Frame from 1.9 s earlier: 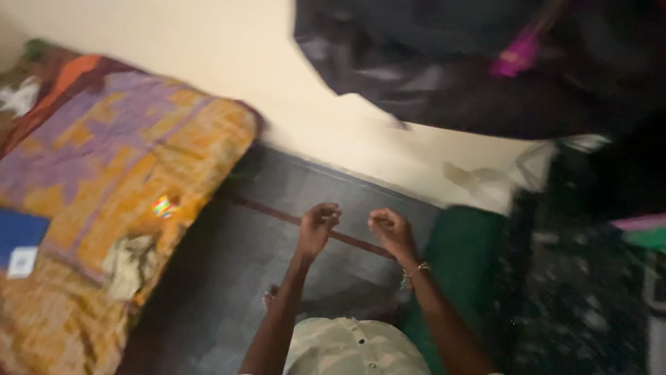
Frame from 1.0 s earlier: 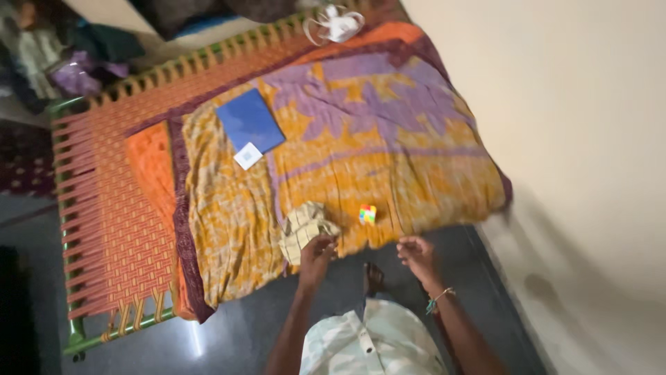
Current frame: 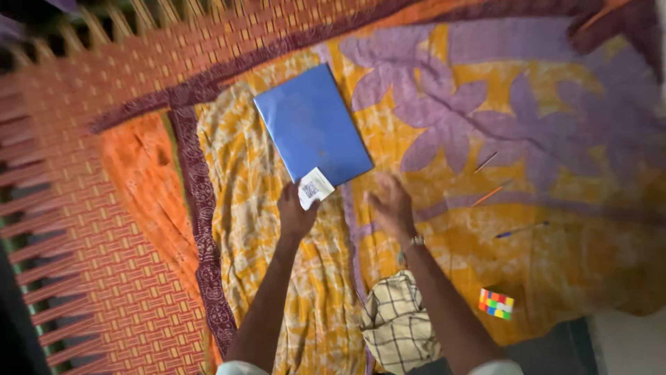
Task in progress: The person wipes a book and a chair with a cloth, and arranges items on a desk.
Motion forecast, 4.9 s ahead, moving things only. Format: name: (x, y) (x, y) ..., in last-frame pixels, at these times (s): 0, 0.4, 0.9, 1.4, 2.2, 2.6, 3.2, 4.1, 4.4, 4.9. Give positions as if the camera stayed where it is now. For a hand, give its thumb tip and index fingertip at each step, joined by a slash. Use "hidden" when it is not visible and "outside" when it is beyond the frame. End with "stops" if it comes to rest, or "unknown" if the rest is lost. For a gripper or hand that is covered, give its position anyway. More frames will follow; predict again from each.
dark blue hardcover book: (313, 127) (322, 121) (361, 185) (314, 213) (454, 354) (445, 340) (521, 304) (542, 341) (498, 354) (515, 356)
cream checked cloth: (400, 323) (400, 323) (387, 307) (417, 306) outside outside outside outside outside outside
white QR code card: (314, 187) (314, 187) (377, 224) (407, 251) stops
left hand: (317, 202)/(298, 180) (305, 156)/(289, 161) (354, 203)/(353, 206) (313, 258)/(313, 247) outside outside outside outside outside outside
right hand: (367, 194)/(380, 172) (358, 169)/(370, 152) (379, 275)/(407, 254) (423, 323)/(447, 302) outside outside outside outside outside outside

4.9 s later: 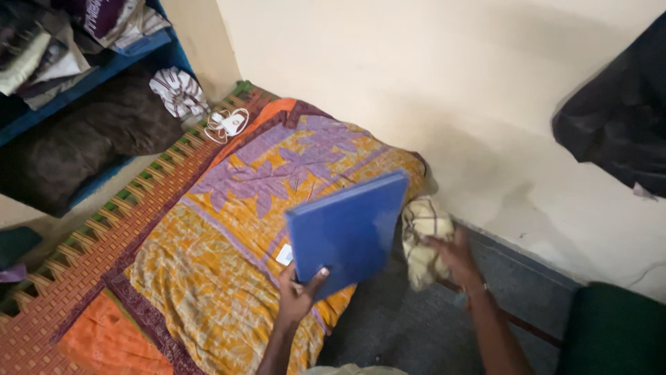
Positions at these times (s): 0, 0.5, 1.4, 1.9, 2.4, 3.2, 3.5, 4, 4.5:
dark blue hardcover book: (346, 235) (361, 196) (325, 240) (327, 256) (256, 249) (260, 251) (301, 240) (386, 232) (447, 262)
cream checked cloth: (426, 240) (415, 266) (350, 247) (360, 229) (332, 337) (262, 313) stops
left hand: (325, 270)/(321, 260) (341, 223)/(320, 201) (321, 240)/(339, 235) (320, 245)/(341, 239) (260, 248)/(280, 238) (259, 253)/(279, 245) (297, 240)/(317, 237) (351, 272)/(346, 252) (401, 297)/(407, 262)
right hand: (423, 237)/(434, 222) (404, 267)/(410, 243) (349, 252)/(362, 217) (353, 230)/(366, 209) (323, 333)/(324, 300) (320, 301)/(318, 267) (332, 284)/(332, 260) (397, 283)/(390, 272) (502, 343)/(466, 318)

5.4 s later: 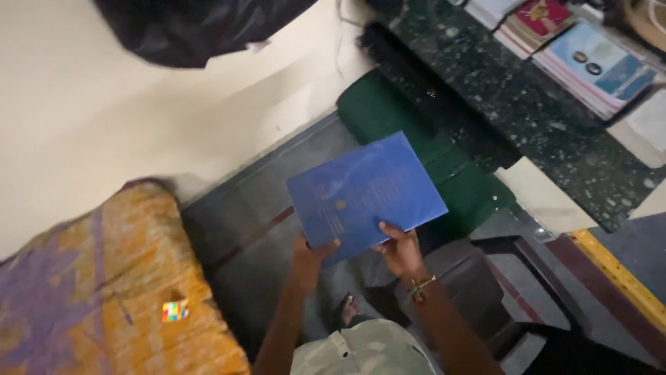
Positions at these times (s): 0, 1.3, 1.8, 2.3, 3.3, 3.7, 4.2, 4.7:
dark blue hardcover book: (366, 198) (521, 97) (564, 73) (568, 75) (568, 72) (602, 42) (602, 42) (601, 56)
light blue book with portraits: (595, 65) (595, 65) (595, 65) (595, 65) (634, 35) (662, 11) (638, 3) (631, 9)
left hand: (336, 242)/(328, 227) (497, 57)/(498, 56) (549, 30)/(548, 30) outside outside outside outside (607, 7)/outside
right hand: (383, 224)/(384, 213) (530, 79)/(534, 84) (586, 45)/(589, 49) (585, 46)/(590, 53) (591, 43)/(591, 52) (619, 10)/(621, 16) (620, 5)/(613, 9) (616, 15)/(603, 24)

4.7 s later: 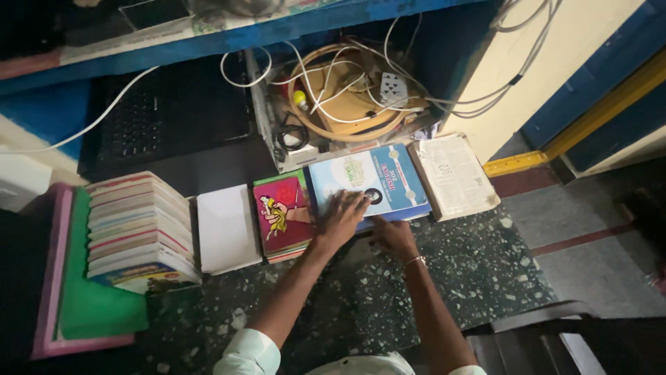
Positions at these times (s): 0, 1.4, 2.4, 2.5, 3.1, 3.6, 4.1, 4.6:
light blue book with portraits: (367, 182) (364, 206) hidden hidden hidden hidden hidden hidden
left hand: (361, 217)/(367, 198) outside/(267, 371) outside outside outside outside outside outside
right hand: (378, 217)/(374, 223) (309, 347)/(308, 344) outside outside outside outside outside outside

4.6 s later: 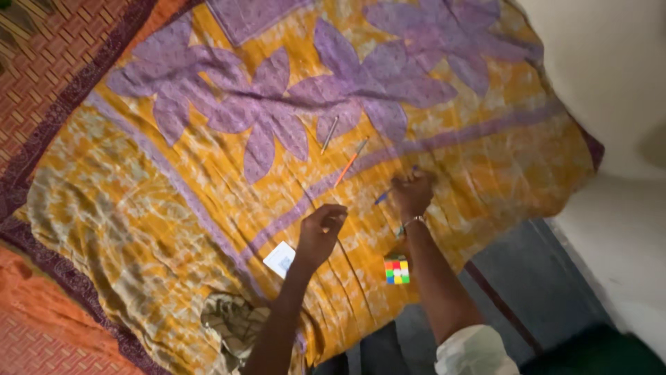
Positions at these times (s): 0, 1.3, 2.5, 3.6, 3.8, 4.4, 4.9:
Rubik's cube: (396, 271) (396, 271) (396, 271) (380, 300) (410, 326) outside outside
bunch of pens: (351, 164) (362, 223) (332, 326) outside outside outside outside
left hand: (343, 217)/(343, 210) (353, 220)/(350, 213) (285, 340)/(282, 332) outside/(401, 362) outside outside outside
right hand: (396, 175)/(410, 175) (370, 217)/(366, 211) (335, 313)/(336, 305) outside outside outside outside

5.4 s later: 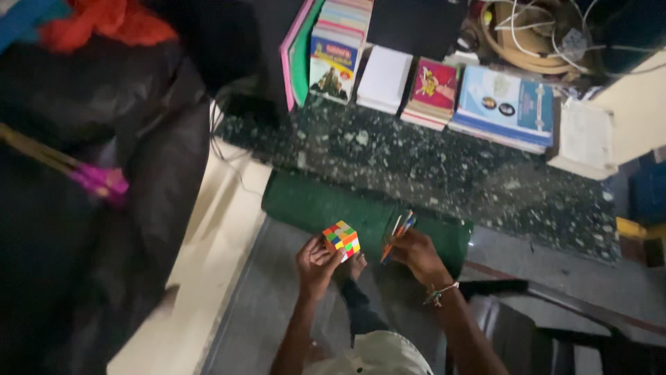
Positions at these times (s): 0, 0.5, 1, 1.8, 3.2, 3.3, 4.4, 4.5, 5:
Rubik's cube: (341, 241) (321, 149) (307, 103) (305, 99) (332, 114) (333, 111) (343, 74) stops
bunch of pens: (398, 234) (367, 122) (357, 64) (361, 75) stops
left hand: (341, 250)/(332, 235) (319, 152)/(306, 142) (303, 102)/(297, 95) (298, 89)/(297, 88) (327, 92)/(329, 89) (327, 87)/(330, 82) (307, 104)/(307, 103) (307, 106)/(307, 106) (290, 148)/(289, 146)
right hand: (395, 238)/(390, 236) (371, 109)/(366, 109) (351, 57)/(358, 54) (349, 47)/(362, 40) (332, 93)/(342, 87) (332, 91)/(338, 85) (333, 50)/(357, 29) (336, 64)/(356, 48) (340, 121)/(328, 121)

